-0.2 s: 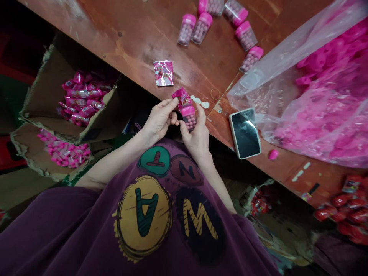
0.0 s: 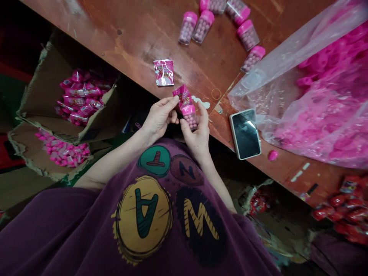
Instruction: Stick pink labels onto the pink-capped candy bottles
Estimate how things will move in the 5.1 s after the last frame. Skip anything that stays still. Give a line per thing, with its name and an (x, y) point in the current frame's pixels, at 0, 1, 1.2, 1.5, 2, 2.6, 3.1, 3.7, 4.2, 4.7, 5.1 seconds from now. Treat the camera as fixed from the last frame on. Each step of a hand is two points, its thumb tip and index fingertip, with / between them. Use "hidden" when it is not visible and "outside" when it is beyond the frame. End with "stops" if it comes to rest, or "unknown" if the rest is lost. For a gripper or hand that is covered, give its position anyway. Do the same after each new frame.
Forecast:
pink-capped candy bottle: (190, 117) (183, 115) (182, 115) (179, 116) (176, 115) hidden hidden hidden hidden hidden hidden
pink-capped candy bottle: (252, 59) (252, 59) (252, 59) (252, 59) (252, 59) (252, 59) (252, 59) (252, 59) (242, 59) (199, 105) (199, 108)
pink label sleeve: (182, 96) (175, 97) (172, 97) (176, 109) (174, 112) hidden hidden hidden hidden hidden hidden
pink label sleeve: hidden hidden hidden hidden hidden (166, 74) (172, 81) (192, 88) (183, 82) (183, 88) (184, 94)
left hand: (182, 93)/(179, 101) (189, 104)/(183, 115) (185, 104)/(182, 114) (187, 113)/(183, 123) (186, 114)/(180, 126) (131, 86)/(132, 88) (174, 80)/(167, 94) (202, 83)/(189, 97) (190, 75)/(180, 90) (186, 84)/(182, 95) (187, 88)/(181, 103)
right hand: (181, 119)/(196, 101) (185, 118)/(188, 108) (182, 121)/(188, 107) (182, 122)/(188, 108) (180, 121)/(182, 109) (163, 83)/(162, 72) (180, 93)/(179, 80) (199, 85)/(196, 81) (241, 66)/(243, 57) (201, 106)/(204, 93) (202, 109)/(205, 96)

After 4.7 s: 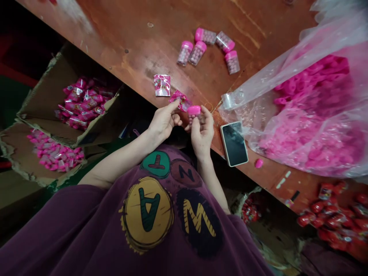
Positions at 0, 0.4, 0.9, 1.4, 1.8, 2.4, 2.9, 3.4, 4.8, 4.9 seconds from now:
pink-capped candy bottle: (194, 116) (193, 118) (190, 124) (188, 126) (186, 123) (184, 119) (172, 116) hidden hidden hidden
pink label sleeve: (180, 100) (181, 105) (180, 107) (178, 112) (181, 109) (182, 114) (171, 114) hidden hidden hidden
pink label sleeve: hidden hidden hidden hidden hidden hidden hidden (165, 86) (175, 97) (175, 97)
left hand: (182, 97)/(179, 106) (184, 101)/(178, 113) (195, 107)/(183, 119) (197, 117)/(188, 125) (190, 111)/(185, 124) (192, 120)/(185, 128) (176, 114)/(171, 124) (121, 101)/(129, 105) (175, 94)/(166, 105) (182, 95)/(173, 105)
right hand: (195, 117)/(198, 105) (196, 119)/(199, 108) (194, 122)/(196, 111) (189, 126)/(189, 111) (186, 125)/(189, 114) (189, 125)/(193, 115) (179, 123)/(179, 113) (159, 93)/(162, 83) (184, 89)/(188, 80) (185, 93)/(185, 86)

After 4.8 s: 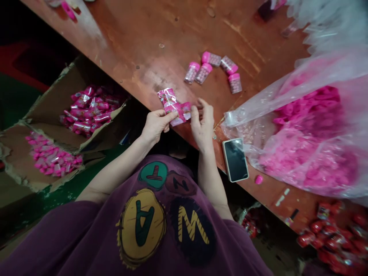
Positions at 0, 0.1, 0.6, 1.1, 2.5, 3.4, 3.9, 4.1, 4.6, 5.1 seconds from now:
pink-capped candy bottle: (235, 84) (235, 84) (235, 84) (230, 82) (191, 136) (190, 138) (190, 137) (189, 140) (188, 140) (187, 142)
pink label sleeve: (180, 113) (180, 113) (185, 110) (185, 110) (177, 117) (187, 124) (187, 127) (182, 124) (181, 127) (184, 129)
left hand: (181, 111)/(171, 120) (187, 112)/(178, 120) (196, 107)/(186, 116) (188, 101)/(176, 112) (183, 108)/(176, 121) (196, 129)/(187, 138) (197, 133)/(190, 142) (196, 128)/(186, 139) (193, 132)/(186, 140) (192, 137)/(186, 145)
right hand: (189, 107)/(193, 98) (190, 111)/(190, 104) (191, 111)/(186, 108) (229, 91)/(232, 82) (193, 137)/(190, 133) (192, 138)/(191, 126) (191, 139)/(193, 126) (187, 142)/(192, 128) (186, 141)/(189, 128) (189, 142)/(186, 131)

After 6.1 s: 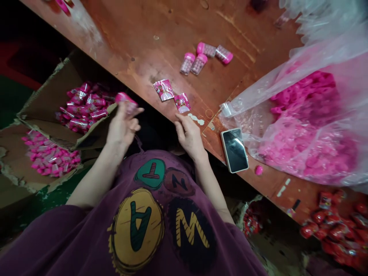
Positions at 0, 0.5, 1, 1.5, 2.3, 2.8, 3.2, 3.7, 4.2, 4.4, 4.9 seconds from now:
pink-capped candy bottle: (199, 64) (199, 64) (199, 64) (200, 64) (205, 122) (208, 129) (197, 131) (195, 134) (192, 132) (191, 133) (195, 133)
pink label sleeve: (182, 102) (176, 119) (187, 118) (187, 109) (191, 119) (188, 121) (192, 118) (194, 122) (191, 117) (189, 115) (185, 119)
left hand: (126, 102)/(136, 112) (183, 120)/(176, 131) (192, 119)/(179, 128) (189, 111)/(179, 120) (195, 117)/(186, 125) (188, 115)/(182, 122) (194, 114)/(185, 126) (202, 128)/(192, 136) (197, 122)/(189, 131) (195, 118)/(188, 130) (191, 118)/(184, 129)
right hand: (174, 123)/(173, 114) (180, 135)/(177, 125) (191, 118)/(189, 112) (202, 58)/(205, 57) (196, 117)/(201, 112) (210, 119)/(206, 122) (200, 127)/(197, 122) (191, 135)/(195, 119) (187, 136)/(194, 121) (193, 134)/(194, 121) (198, 133)/(196, 124)

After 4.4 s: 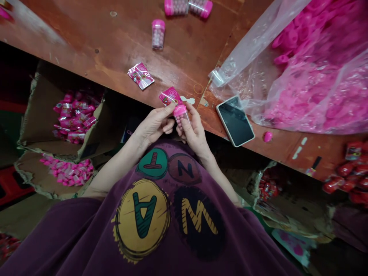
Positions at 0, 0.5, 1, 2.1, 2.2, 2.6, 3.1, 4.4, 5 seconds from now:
pink-capped candy bottle: (181, 117) (186, 116) (190, 115) (187, 115) (187, 115) (182, 111) (169, 109) hidden hidden
pink label sleeve: (170, 97) (169, 104) (172, 104) (178, 102) (178, 102) (179, 106) (168, 107) hidden hidden
left hand: (180, 99)/(177, 114) (178, 100)/(173, 115) (180, 99)/(178, 113) (189, 105)/(183, 118) (189, 107)/(184, 119) (187, 110)/(181, 121) (171, 110)/(167, 120) (146, 80)/(144, 87) (141, 78)/(136, 89)
right hand: (182, 118)/(183, 102) (189, 115)/(186, 105) (185, 121)/(190, 105) (189, 119)/(189, 104) (189, 119)/(190, 103) (184, 123)/(185, 105) (171, 119)/(170, 105) (147, 76)/(150, 68) (146, 66)/(144, 66)

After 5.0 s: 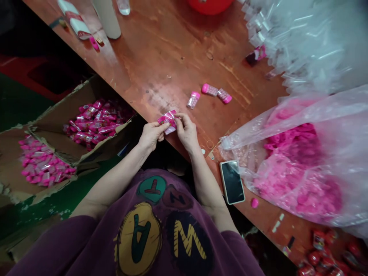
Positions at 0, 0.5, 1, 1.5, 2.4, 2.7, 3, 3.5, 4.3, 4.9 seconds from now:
pink-capped candy bottle: (193, 100) (198, 105) (189, 145) (190, 151) (189, 152) (189, 154) (189, 155) (188, 156) (183, 154) (177, 152)
pink label sleeve: (168, 120) (168, 122) (177, 136) (183, 140) (186, 144) (186, 144) (188, 148) (186, 147) (181, 148) (176, 149)
left hand: (172, 122)/(164, 128) (171, 119)/(160, 128) (185, 128)/(178, 139) (195, 142)/(185, 152) (194, 150)/(188, 155) (198, 151)/(190, 159) (194, 152)/(189, 161) (192, 149)/(185, 160) (186, 147)/(180, 158) (177, 142)/(173, 156)
right hand: (178, 116)/(176, 114) (191, 102)/(196, 96) (185, 145)/(192, 134) (185, 153)/(191, 136) (189, 159)/(193, 145) (191, 156)/(191, 144) (189, 159)/(193, 146) (187, 161)/(190, 148) (183, 159)/(185, 148) (177, 158)/(182, 147)

